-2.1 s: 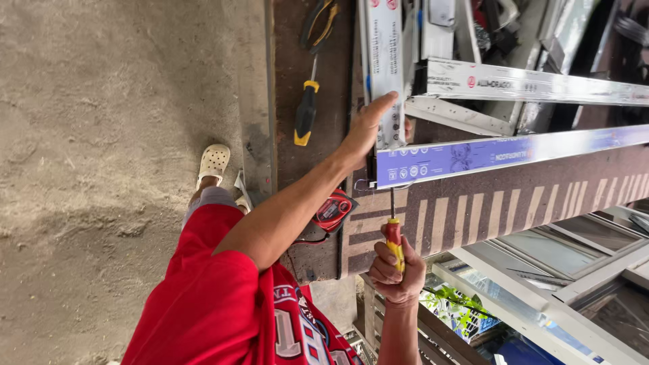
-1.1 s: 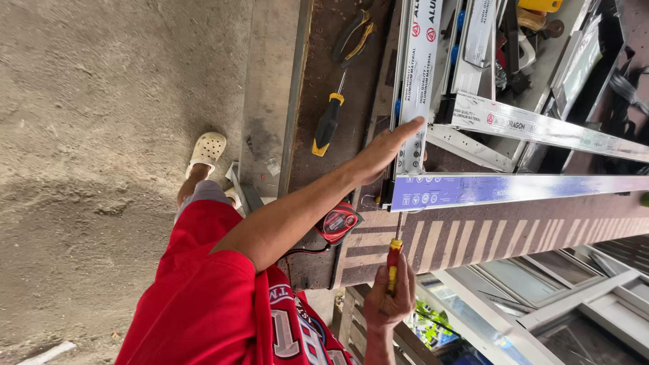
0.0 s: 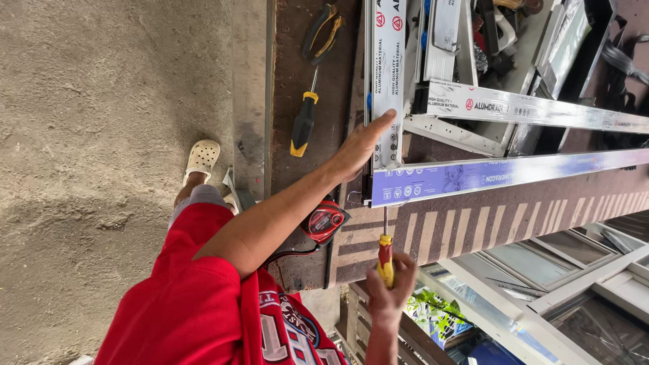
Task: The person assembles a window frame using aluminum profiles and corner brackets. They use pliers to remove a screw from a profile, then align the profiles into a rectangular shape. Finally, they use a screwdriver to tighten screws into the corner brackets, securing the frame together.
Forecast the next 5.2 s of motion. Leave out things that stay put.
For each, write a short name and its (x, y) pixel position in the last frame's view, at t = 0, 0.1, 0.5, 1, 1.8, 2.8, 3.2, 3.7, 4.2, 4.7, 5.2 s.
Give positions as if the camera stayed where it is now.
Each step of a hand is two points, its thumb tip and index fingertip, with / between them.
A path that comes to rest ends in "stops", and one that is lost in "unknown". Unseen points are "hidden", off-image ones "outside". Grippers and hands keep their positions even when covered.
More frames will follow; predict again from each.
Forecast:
red and yellow screwdriver: (385, 248) (384, 249) (383, 247) (381, 246) (377, 247) (394, 219) (398, 250) (386, 234) (379, 225) (383, 229) (386, 230)
long aluminum profile with purple film: (510, 173) (510, 173) (510, 173) (510, 173) (510, 173) (507, 179) (495, 199) (484, 202) (483, 211) (478, 216) (474, 215)
short aluminum profile with white film: (386, 66) (386, 66) (386, 66) (386, 66) (386, 66) (376, 68) (375, 89) (379, 147) (340, 128) (359, 135) (367, 138)
left hand: (387, 118)/(393, 116) (388, 117)/(394, 115) (388, 119)/(393, 114) (385, 118)/(391, 113) (378, 113)/(394, 129) (374, 101)/(388, 117) (369, 115)/(386, 134) (371, 104)/(387, 135) (332, 84)/(359, 121) (351, 149)/(377, 120) (351, 152)/(381, 124)
right hand: (390, 271)/(388, 255) (387, 269)/(389, 254) (388, 266)/(382, 251) (404, 256)/(377, 250) (371, 275)/(376, 249) (373, 209)/(377, 202) (375, 242)/(378, 226) (364, 231)/(365, 217) (352, 225)/(353, 207) (356, 233)/(356, 208) (360, 232)/(358, 210)

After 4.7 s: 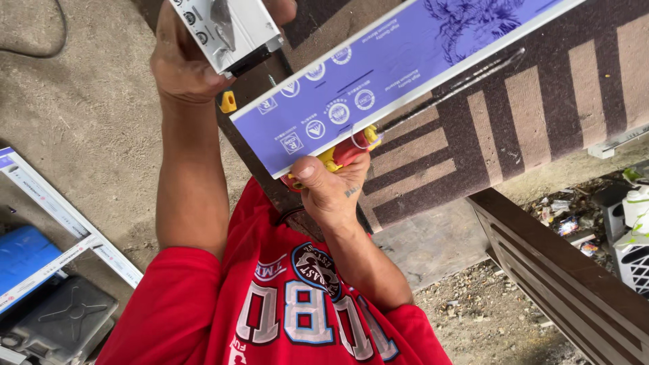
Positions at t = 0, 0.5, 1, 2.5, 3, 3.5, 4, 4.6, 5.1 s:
red and yellow screwdriver: (368, 139) (371, 138) (390, 133) (418, 126) (432, 134) (423, 138) (400, 221) (365, 208) (364, 191)
long aluminum profile with purple film: (446, 35) (446, 37) outside outside outside outside outside (423, 40) outside
short aluminum profile with white film: (225, 25) (229, 23) outside outside outside outside outside (227, 10) outside
left hand: (220, 57)/outside (221, 61)/outside (239, 74)/outside (305, 94)/outside (334, 110)/(356, 55) (300, 75)/(340, 32) (305, 77)/(284, 23) (281, 66)/(259, 16) (274, 44)/(283, 20)
right hand: (305, 166)/(317, 127) (310, 162)/(320, 127) (337, 149)/(354, 123) (390, 147)/(380, 117) (409, 143)/(402, 126) (386, 149)/(400, 132) (384, 244)/(415, 219) (364, 236)/(380, 211) (365, 216)/(373, 197)

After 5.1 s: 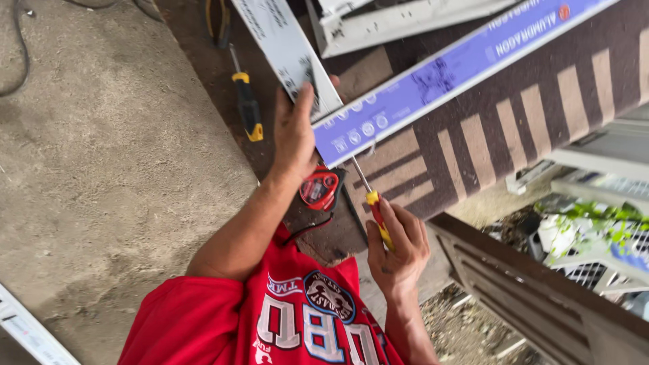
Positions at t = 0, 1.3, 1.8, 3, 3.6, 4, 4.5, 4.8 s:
red and yellow screwdriver: (373, 200) (398, 216) (397, 212) (394, 202) (408, 197) (412, 200) (420, 187) (400, 186)
long aluminum profile with purple film: (497, 43) (475, 31) (479, 24) (500, 18) (480, 35) (480, 18) (500, 18) (499, 17)
short aluminum profile with white film: (281, 43) (286, 25) (285, 22) (288, 17) (316, 7) (315, 1) (310, 21) (297, 24)
left hand: (309, 89)/(311, 74) (328, 105)/(334, 98) (329, 103)/(334, 95) (334, 97)/(332, 87) (352, 69)/(365, 61) (361, 81)/(354, 57) (335, 81)/(339, 71) (347, 93)/(356, 96)
right hand: (372, 222)/(383, 202) (403, 237)/(407, 219) (416, 213)/(395, 221) (403, 228)/(406, 206) (421, 222)/(423, 198) (443, 209)/(420, 204) (416, 206)/(437, 186) (409, 147)/(399, 132)

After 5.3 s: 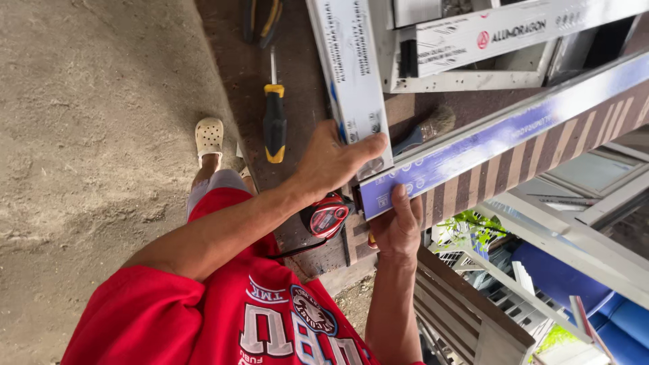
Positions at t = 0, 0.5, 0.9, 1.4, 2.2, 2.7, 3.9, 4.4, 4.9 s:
red and yellow screwdriver: (372, 239) (372, 239) (372, 239) (372, 239) (372, 239) (372, 239) hidden hidden (358, 203)
long aluminum profile with purple film: (517, 128) (504, 133) (525, 127) (530, 118) (543, 112) (534, 118) (530, 111) (538, 117) (527, 121)
short aluminum profile with white film: (348, 56) (372, 44) (384, 42) (386, 31) (368, 42) (357, 46) (351, 37) (339, 36) (337, 8)
left hand: (382, 141)/(382, 147) (402, 136)/(401, 136) (413, 131)/(413, 124) (415, 124)/(413, 120) (399, 134)/(396, 139) (391, 136)/(389, 133) (369, 68)/(385, 79) (364, 155)/(358, 144) (358, 63)/(348, 56)
right hand: (402, 185)/(397, 164) (419, 179)/(407, 158) (429, 179)/(419, 159) (429, 172)/(416, 159) (414, 171)/(404, 155) (406, 171)/(399, 165) (418, 153)/(403, 136) (384, 184)/(385, 158) (384, 191)/(390, 171)

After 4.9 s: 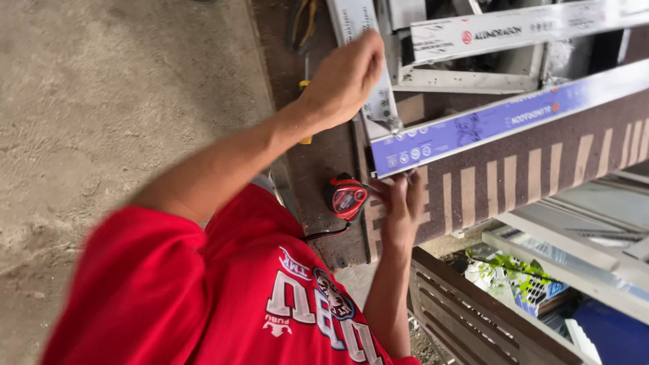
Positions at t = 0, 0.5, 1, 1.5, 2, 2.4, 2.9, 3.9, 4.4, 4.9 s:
red and yellow screwdriver: (377, 191) (399, 203) (376, 222) (374, 212) (392, 208) (393, 205) (390, 210) (391, 205) (391, 205) (398, 202)
long aluminum profile with purple film: (527, 113) (529, 116) (471, 133) (431, 139) (522, 117) (525, 114) (526, 116) (529, 114) stops
short aluminum profile with white film: (357, 25) (353, 49) (341, 60) (340, 77) (338, 34) (341, 29) (342, 32) (347, 36) (349, 30) outside
left hand: (374, 65)/(366, 61) (371, 85)/(386, 95) (343, 74)/(367, 81) (343, 65)/(362, 74) (355, 55)/(372, 63) (358, 62)/(374, 69) (356, 64)/(372, 69) (359, 65)/(377, 71) (367, 70)/(381, 71) (374, 72)/(381, 73)
right hand: (402, 185)/(407, 171) (394, 237)/(397, 223) (382, 255)/(387, 242) (369, 241)/(390, 231) (390, 230)/(398, 224) (411, 223)/(399, 216) (383, 234)/(394, 221) (391, 221)/(397, 207) (386, 229)/(394, 214) (398, 226)/(405, 212)

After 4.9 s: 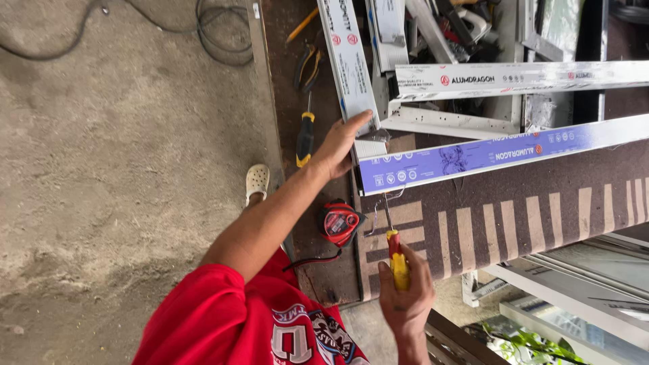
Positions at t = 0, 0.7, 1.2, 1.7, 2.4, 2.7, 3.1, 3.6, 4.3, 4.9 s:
red and yellow screwdriver: (392, 239) (383, 236) (383, 235) (386, 228) (382, 229) (380, 226) (382, 223) (386, 217) (376, 235) (414, 314)
short aluminum profile with white film: (347, 56) (340, 40) (339, 44) (337, 26) (337, 38) (336, 31) (332, 21) (337, 16) (327, 31) (327, 31)
left hand: (368, 113)/(377, 118) (365, 115)/(371, 117) (362, 113)/(371, 117) (363, 107)/(374, 108) (358, 104)/(370, 109) (360, 100)/(371, 103) (360, 93)/(373, 95) (365, 92)/(376, 92) (340, 89)/(328, 63) (383, 47)/(376, 50)
right hand: (391, 264)/(399, 251) (395, 255)/(388, 244) (375, 264)/(391, 248) (406, 255)/(390, 238) (378, 256)/(387, 230) (377, 252)/(384, 228) (380, 249)/(388, 228) (387, 242)/(399, 222) (385, 260)/(391, 239) (404, 301)/(427, 294)

